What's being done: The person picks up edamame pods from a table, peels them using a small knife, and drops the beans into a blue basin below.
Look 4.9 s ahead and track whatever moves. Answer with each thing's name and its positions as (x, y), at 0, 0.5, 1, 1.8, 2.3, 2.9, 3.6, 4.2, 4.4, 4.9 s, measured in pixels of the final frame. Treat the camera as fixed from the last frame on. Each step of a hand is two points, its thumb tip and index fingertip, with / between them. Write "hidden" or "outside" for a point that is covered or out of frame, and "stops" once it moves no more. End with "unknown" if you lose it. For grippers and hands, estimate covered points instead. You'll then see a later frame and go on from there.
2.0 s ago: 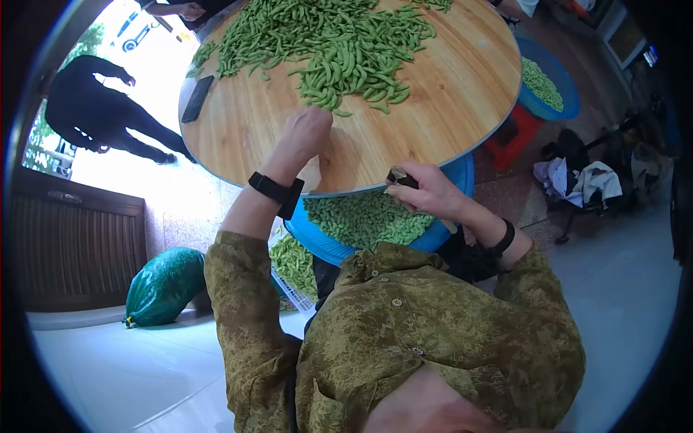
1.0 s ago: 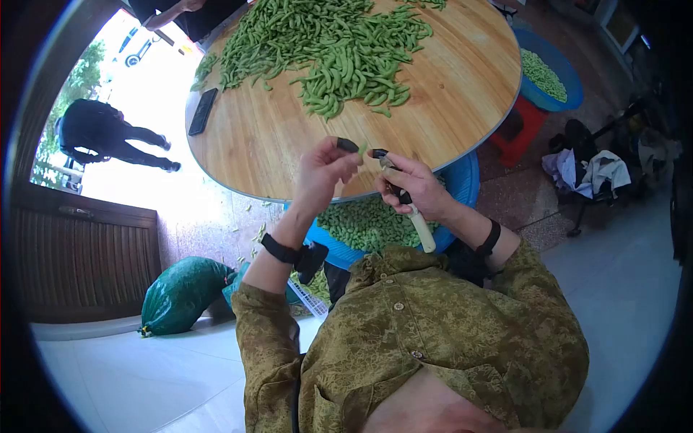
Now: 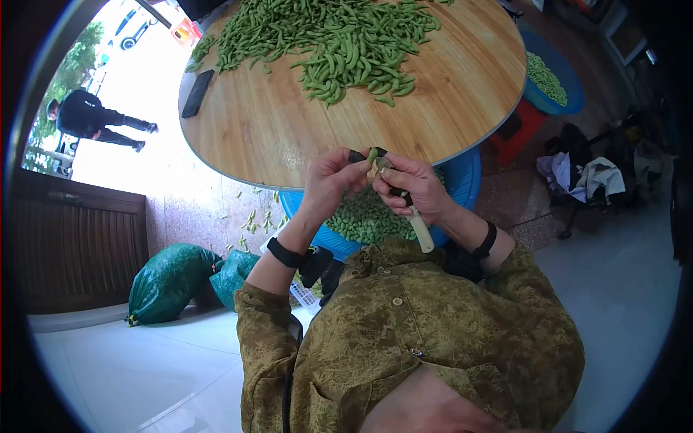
small knife with cream handle: (412, 210) (414, 213) (412, 208) (438, 195) (441, 189) (424, 202) (427, 198) (395, 170) (401, 181) (423, 199)
green edamame pod: (384, 101) (384, 101) (384, 101) (384, 101) (386, 95) (389, 146) (388, 150) (379, 164) hidden hidden
left hand: (364, 164)/(365, 166) (368, 161)/(365, 165) (362, 158)/(367, 171) (306, 198)/(317, 184) (381, 96)/(380, 95) (382, 147)/(382, 155) (377, 150)/(385, 153) (368, 167)/(369, 176) (281, 224)/(286, 214) (328, 90)/(323, 85)
right hand: (388, 171)/(370, 165) (392, 162)/(370, 153) (387, 172)/(372, 167) (400, 177)/(400, 177) (424, 146)/(419, 151) (404, 159)/(385, 140) (405, 166)/(385, 151) (385, 186)/(382, 170) (393, 198)/(385, 179) (396, 174)/(383, 161)

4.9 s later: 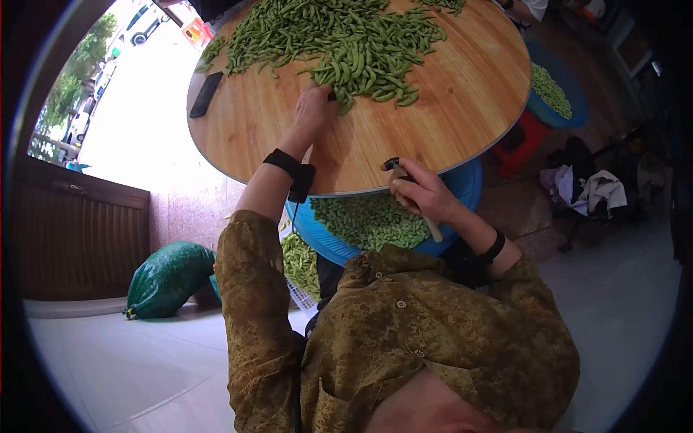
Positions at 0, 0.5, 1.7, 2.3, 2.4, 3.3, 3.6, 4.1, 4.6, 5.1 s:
small knife with cream handle: (421, 208) (417, 202) (415, 221) (414, 222) (412, 222) (391, 178) (393, 190) (397, 191) (398, 186) (422, 211)
green edamame pod: hidden (359, 120) (376, 162) (381, 161) (384, 157) (382, 182) (383, 195) (390, 202) hidden hidden
left hand: (333, 98)/(329, 93) (357, 130)/(357, 129) (362, 163)/(371, 165) (374, 175)/(369, 165) (370, 164)/(369, 165) (381, 196)/(375, 196) (377, 198)/(382, 194) (381, 206)/(389, 197) (330, 220)/(321, 215) (344, 120)/(340, 113)
right hand: (396, 183)/(383, 170) (400, 159)/(385, 148) (395, 177)/(375, 169) (397, 174)/(380, 160) (400, 172)/(380, 157) (387, 191)/(388, 179) (394, 202)/(396, 191) (401, 203)/(401, 189) (394, 197)/(394, 194) (386, 189)/(389, 192)

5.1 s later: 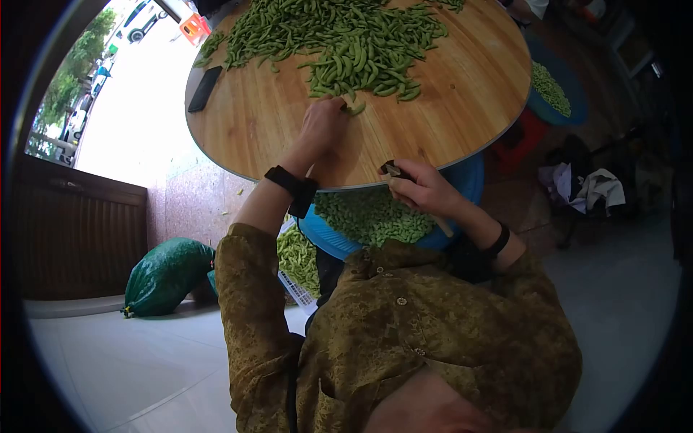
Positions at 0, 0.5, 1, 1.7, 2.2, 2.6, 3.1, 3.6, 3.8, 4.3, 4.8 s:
small knife with cream handle: (426, 206) (413, 204) (413, 205) (395, 166) (425, 201) (426, 197) (419, 205) (424, 211) (427, 216) (418, 215) (418, 208)
green edamame pod: (356, 108) (373, 151) (377, 155) (383, 174) hidden hidden hidden hidden hidden hidden hidden
green edamame pod: (350, 116) (350, 116) (350, 116) (350, 116) (350, 116) (364, 129) (383, 149) (387, 155) (390, 162) (387, 154) (381, 149)
left hand: (346, 114)/(341, 107) (367, 153)/(368, 158) (371, 155)/(374, 152) (376, 171)/(379, 173) (296, 167)/(308, 157) (357, 112)/(362, 104) (377, 158)/(375, 164) (376, 160)/(378, 162) (377, 163)/(382, 164) (385, 172)/(381, 160) (374, 154)/(376, 153)
right hand: (389, 182)/(392, 186) (390, 165)/(378, 164) (393, 173)/(375, 156) (388, 180)/(387, 169) (398, 172)/(394, 170) (410, 157)/(397, 149) (402, 164)/(380, 151) (405, 162)/(381, 153) (409, 167)/(385, 160) (402, 162)/(389, 162) (393, 172)/(387, 170)

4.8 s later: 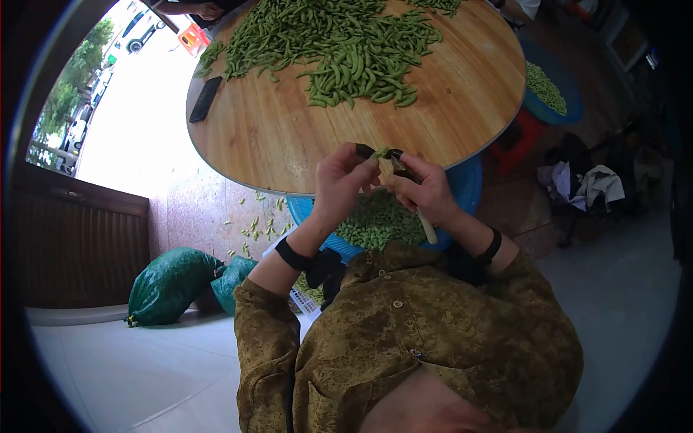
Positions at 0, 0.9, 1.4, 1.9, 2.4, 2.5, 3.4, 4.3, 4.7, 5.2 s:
green edamame pod: (380, 155) (386, 179) (373, 189) (382, 175) (382, 181) (380, 181) hidden hidden hidden hidden
green edamame pod: hidden hidden hidden hidden hidden hidden hidden hidden (363, 148) (379, 166)
left hand: (374, 159)/(375, 159) (386, 186)/(385, 178) (368, 173)/(371, 174) (376, 179)/(379, 182) (371, 177)/(372, 179) (369, 177)/(372, 176) (299, 218)/(296, 212) (342, 106)/(341, 104) (362, 147)/(364, 141) (380, 176)/(378, 166)
right hand: (393, 176)/(386, 175) (395, 179)/(394, 177) (389, 195)/(385, 188) (395, 192)/(391, 199) (390, 192)/(374, 171) (394, 192)/(375, 173) (393, 186)/(394, 187) (397, 178)/(390, 181) (390, 170)/(375, 165) (391, 181)/(384, 178)

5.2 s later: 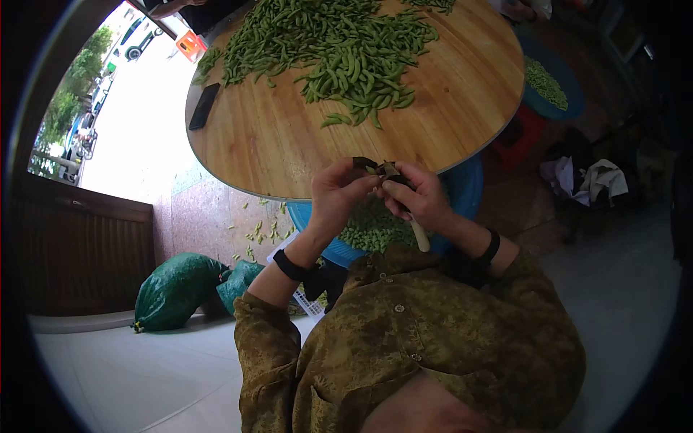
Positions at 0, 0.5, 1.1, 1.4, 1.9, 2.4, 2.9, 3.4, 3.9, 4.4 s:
small knife with cream handle: (410, 218) (417, 217) (418, 222) (416, 219) (394, 180) (392, 192) (423, 207) (414, 200) (422, 207) (418, 224)
green edamame pod: (376, 171) (378, 183) (376, 190) (372, 186) (384, 186) (300, 230) hidden hidden hidden hidden
green edamame pod: (335, 121) (335, 121) (335, 121) (335, 121) (335, 121) (335, 121) (335, 117) (365, 184) (373, 182) (382, 180)
left hand: (377, 181)/(375, 171) (373, 184)/(371, 184) (371, 195)/(368, 196) (363, 188)/(368, 183) (375, 185)/(377, 189) (293, 240)/(297, 231) (328, 123)/(326, 116) (347, 158)/(348, 153) (375, 190)/(370, 182) (377, 188)/(373, 178)
right hand: (388, 185)/(381, 183) (392, 190)/(371, 171) (391, 201)/(368, 184) (391, 195)/(367, 178) (389, 196)/(386, 184) (390, 208)/(392, 199) (398, 183)/(388, 180) (396, 157)/(391, 163) (403, 167)/(392, 159) (394, 188)/(386, 193)

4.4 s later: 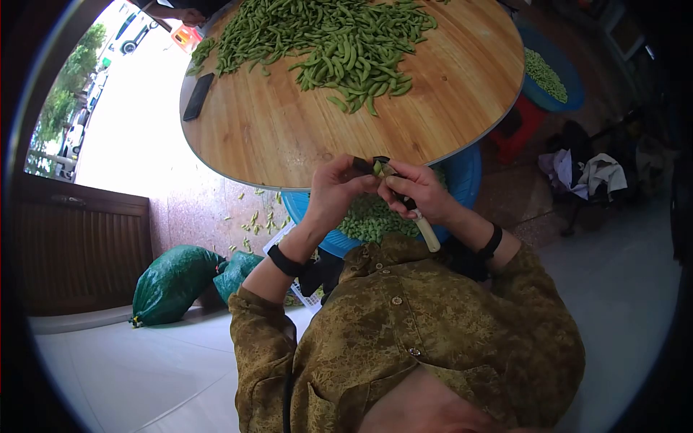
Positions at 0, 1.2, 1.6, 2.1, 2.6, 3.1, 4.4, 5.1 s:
small knife with cream handle: (415, 213) (423, 216) (419, 211) (388, 172) (380, 184) (414, 156) (411, 201) (412, 207)
green edamame pod: (338, 104) (338, 104) (338, 104) (338, 104) (338, 104) (338, 104) (373, 154) (373, 159)
left hand: (373, 176)/(369, 166) (373, 180)/(367, 170) (366, 169)/(373, 176) (376, 190)/(372, 188) (379, 182)/(381, 178) (382, 191)/(381, 172) (363, 158)/(370, 161) (368, 167)/(370, 165)
right hand: (391, 176)/(383, 181) (396, 178)/(373, 166) (397, 180)/(381, 177) (384, 187)/(388, 167) (387, 197)/(387, 184) (409, 169)/(413, 153) (391, 161)/(372, 143) (390, 178)/(368, 156)

